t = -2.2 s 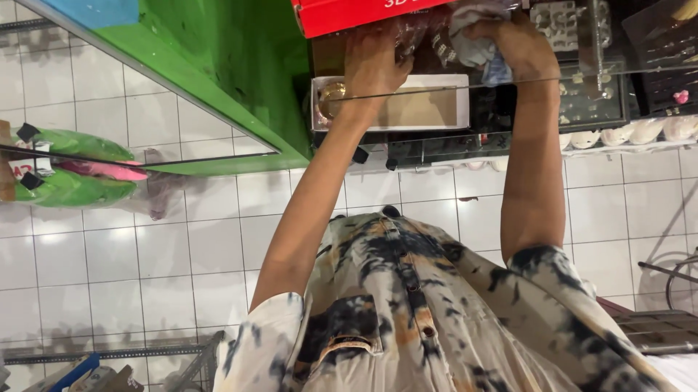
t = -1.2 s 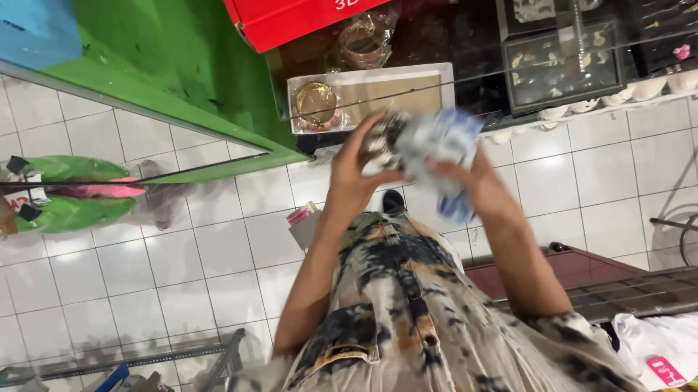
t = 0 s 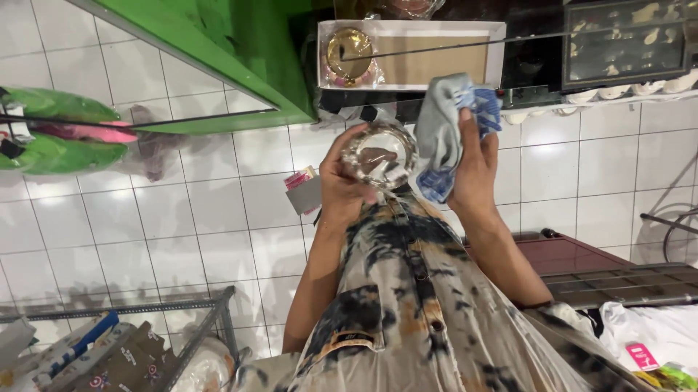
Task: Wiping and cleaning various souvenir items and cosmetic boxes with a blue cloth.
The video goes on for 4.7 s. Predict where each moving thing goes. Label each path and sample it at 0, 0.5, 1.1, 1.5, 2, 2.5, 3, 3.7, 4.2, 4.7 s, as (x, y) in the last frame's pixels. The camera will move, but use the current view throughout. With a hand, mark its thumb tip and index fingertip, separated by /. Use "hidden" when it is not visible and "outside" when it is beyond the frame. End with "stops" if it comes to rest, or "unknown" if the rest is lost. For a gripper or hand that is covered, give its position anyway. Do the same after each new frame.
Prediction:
blue cloth: (453, 128) (438, 128) (400, 139) (418, 156) (408, 169) (412, 156) (402, 146) (406, 158) (399, 146) (423, 126)
studded silver bangle in plastic: (380, 157) (396, 156) (376, 170) (370, 161) (369, 163) (370, 152) (384, 179) (361, 158) (385, 182) (387, 172)
left hand: (389, 197)/(372, 128) (410, 193)/(388, 125) (394, 194)/(370, 127) (381, 189)/(366, 129) (386, 195)/(366, 124) (397, 184)/(375, 122) (395, 194)/(390, 145) (371, 163)/(356, 133) (403, 207)/(383, 144) (383, 190)/(383, 135)
right hand: (466, 119)/(459, 113) (439, 128)/(437, 106) (427, 190)/(391, 134) (422, 156)/(415, 151) (400, 217)/(403, 144) (416, 150)/(411, 136) (384, 162)/(388, 135) (385, 168)/(397, 145) (386, 165)/(378, 133) (413, 126)/(415, 97)

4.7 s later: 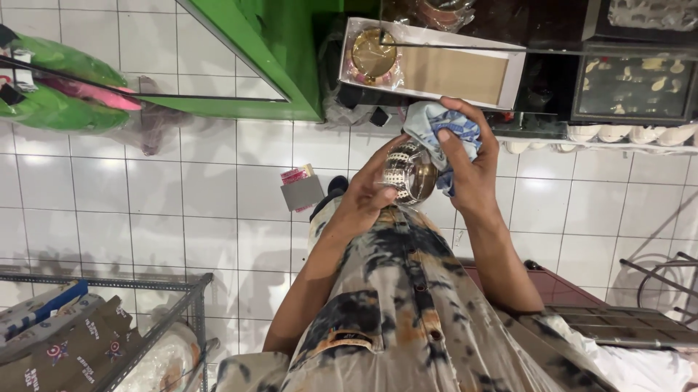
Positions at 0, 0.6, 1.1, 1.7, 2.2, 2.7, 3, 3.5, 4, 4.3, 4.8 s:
blue cloth: (445, 136) (449, 159) (487, 164) (485, 160) (492, 126) (509, 123) (528, 121) (527, 115) (530, 128) (546, 105) (457, 102)
studded silver bangle in plastic: (408, 174) (386, 150) (444, 55) (426, 71) (423, 61) (414, 58) (408, 56) stops
swirl-patterned silver bangle in plastic: hidden hidden hidden hidden hidden hidden hidden hidden outside (492, 67) (415, 138)
left hand: (398, 192)/(403, 139) (380, 170)/(368, 119) (430, 96)/(468, 28) (424, 95)/(445, 48) (433, 98)/(438, 41) (476, 44)/(471, 4) outside outside outside (478, 108)/(497, 14) (419, 182)/(411, 107)
right hand: (435, 134)/(442, 106) (441, 154)/(448, 127) (493, 155)/(498, 133) (490, 149)/(493, 128) (504, 113)/(506, 94) (520, 108)/(521, 88) (543, 105)/(545, 83) (542, 102)/(541, 80) (553, 115)/(550, 91) (548, 108)/(580, 80) (448, 109)/(451, 80)

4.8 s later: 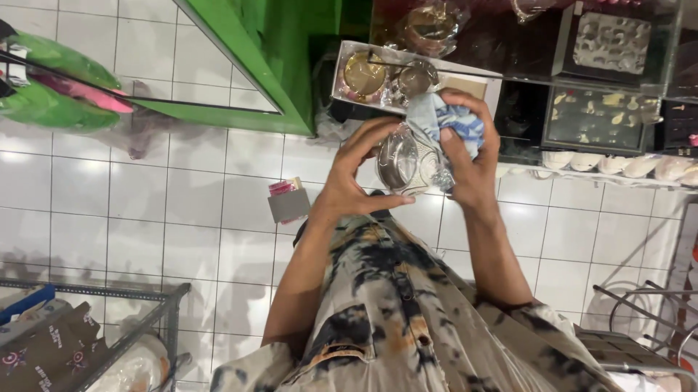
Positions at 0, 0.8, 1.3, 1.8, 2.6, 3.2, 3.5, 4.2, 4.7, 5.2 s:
blue cloth: (447, 126) (393, 156) (384, 157) (365, 147) (370, 143) (367, 159) (381, 143) (378, 153) (398, 157) (463, 155)
swirl-patterned silver bangle in plastic: (407, 159) (357, 153) (359, 148) (328, 146) (334, 167) (346, 175) (355, 179) (336, 148) (354, 165) (424, 139)
left hand: (409, 201)/(404, 130) (348, 178)/(366, 147) (371, 184)/(360, 141) (350, 174)/(325, 115) (355, 197)/(325, 126) (348, 199)/(342, 136) (359, 213)/(341, 127) (314, 160)/(329, 148) (349, 166)/(352, 134) (399, 137)/(397, 119)
right hand: (439, 133)/(442, 106) (381, 162)/(394, 145) (385, 189)/(375, 141) (343, 169)/(338, 142) (358, 152)/(349, 122) (351, 184)/(336, 159) (370, 150)/(359, 124) (367, 159)/(365, 135) (370, 182)/(384, 132) (418, 181)/(459, 122)

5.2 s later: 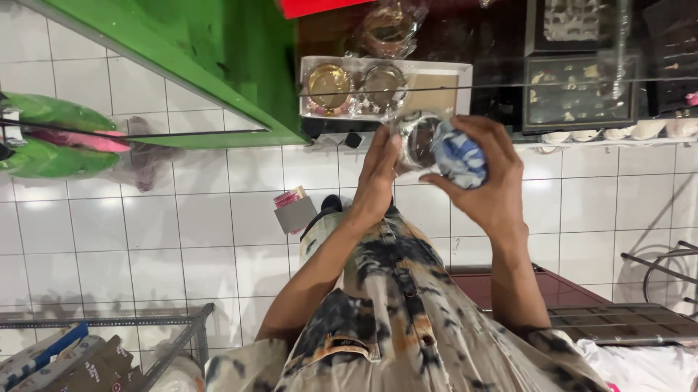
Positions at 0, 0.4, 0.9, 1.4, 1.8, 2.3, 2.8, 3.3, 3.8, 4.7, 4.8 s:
blue cloth: (459, 156) (506, 137) (484, 113) (461, 104) (472, 97) (475, 96) (486, 112) (432, 144) (359, 154) (356, 191) (357, 202)
swirl-patterned silver bangle in plastic: (420, 142) (440, 121) (431, 100) (424, 103) (430, 100) stops
cream and gold bangle in plastic: hidden hidden hidden hidden hidden hidden hidden (372, 138) (341, 203) (316, 186) (331, 189)
left hand: (394, 143)/(390, 124) (402, 115)/(427, 104) (419, 110)/(409, 75) (414, 131)/(405, 77) (414, 118)/(417, 87) (422, 78)/(415, 43) outside (386, 166)/(358, 106) (352, 228)/(329, 179) (335, 217)/(306, 153) (349, 222)/(332, 162)
right hand: (418, 186)/(450, 124) (478, 143)/(506, 111) (456, 116)/(478, 95) (435, 115)/(462, 83) (446, 106)/(464, 81) (448, 102)/(473, 75) (459, 113)/(480, 93) (441, 152)/(457, 113) (369, 163)/(355, 136) (354, 205)/(342, 185) (352, 210)/(340, 192)

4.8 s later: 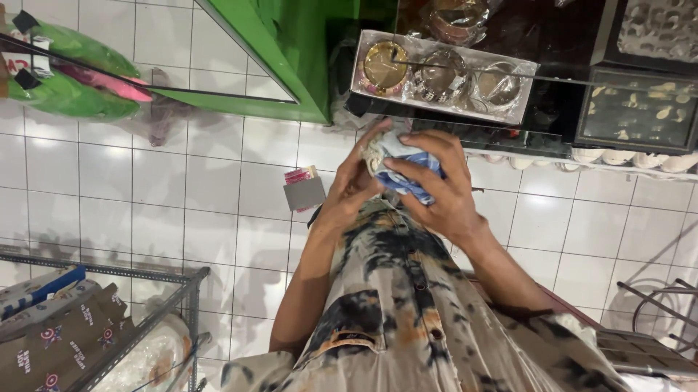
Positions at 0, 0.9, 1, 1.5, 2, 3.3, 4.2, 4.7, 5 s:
blue cloth: (407, 168) (415, 124) (420, 136) (400, 167) (397, 152) (410, 147) (432, 178) (437, 175) (439, 174)
cream and gold bangle in plastic: (377, 152) (360, 167) (353, 147) (356, 133) (363, 179) (353, 152) (405, 57) (420, 48) (435, 22)
left hand: (392, 188)/(381, 125) (356, 180)/(373, 132) (338, 155)/(361, 123) (368, 151)/(353, 124) (387, 191)/(376, 148) (349, 172)/(339, 133) (391, 96)/(395, 32) (402, 107)/(404, 32) (413, 102)/(404, 12)
right hand: (397, 177)/(394, 153) (402, 145)/(395, 117) (406, 148)/(402, 122) (394, 181)/(383, 159) (388, 175)/(375, 144) (401, 148)/(409, 124) (428, 171)/(432, 154) (434, 169)/(439, 151) (435, 166)/(440, 148)

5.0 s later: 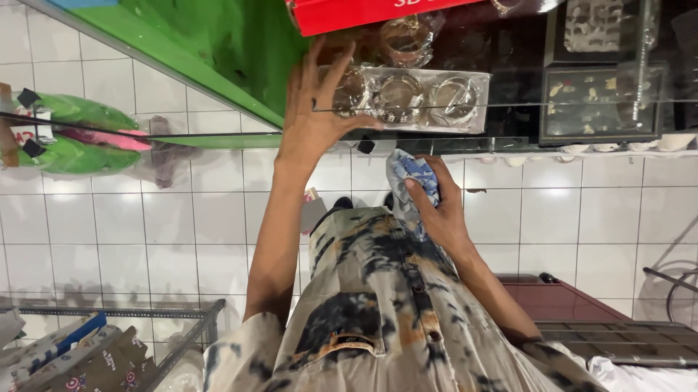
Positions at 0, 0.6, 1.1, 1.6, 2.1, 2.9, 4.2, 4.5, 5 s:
blue cloth: (412, 187) (445, 182) (456, 171) (489, 137) (380, 177) (356, 181) (343, 193) (314, 212) (308, 193)
yellow gold bangle in plastic: hidden hidden outside (442, 96) (356, 171) (309, 188) (314, 180) (298, 186) (296, 211)
left hand: (378, 123)/(353, 45) outside outside (414, 132)/(412, 115) (361, 202)/(345, 177) (281, 204)/(305, 160) (308, 202)/(299, 160) (301, 213)/(294, 165) (286, 227)/(310, 186)
right hand: (407, 181)/(411, 163) (442, 175)/(448, 159) (457, 163)/(455, 161) (492, 149)/(499, 132) (374, 186)/(382, 158) (350, 171)/(339, 155) (323, 205)/(335, 175) (305, 235)/(305, 197) (302, 204)/(292, 181)

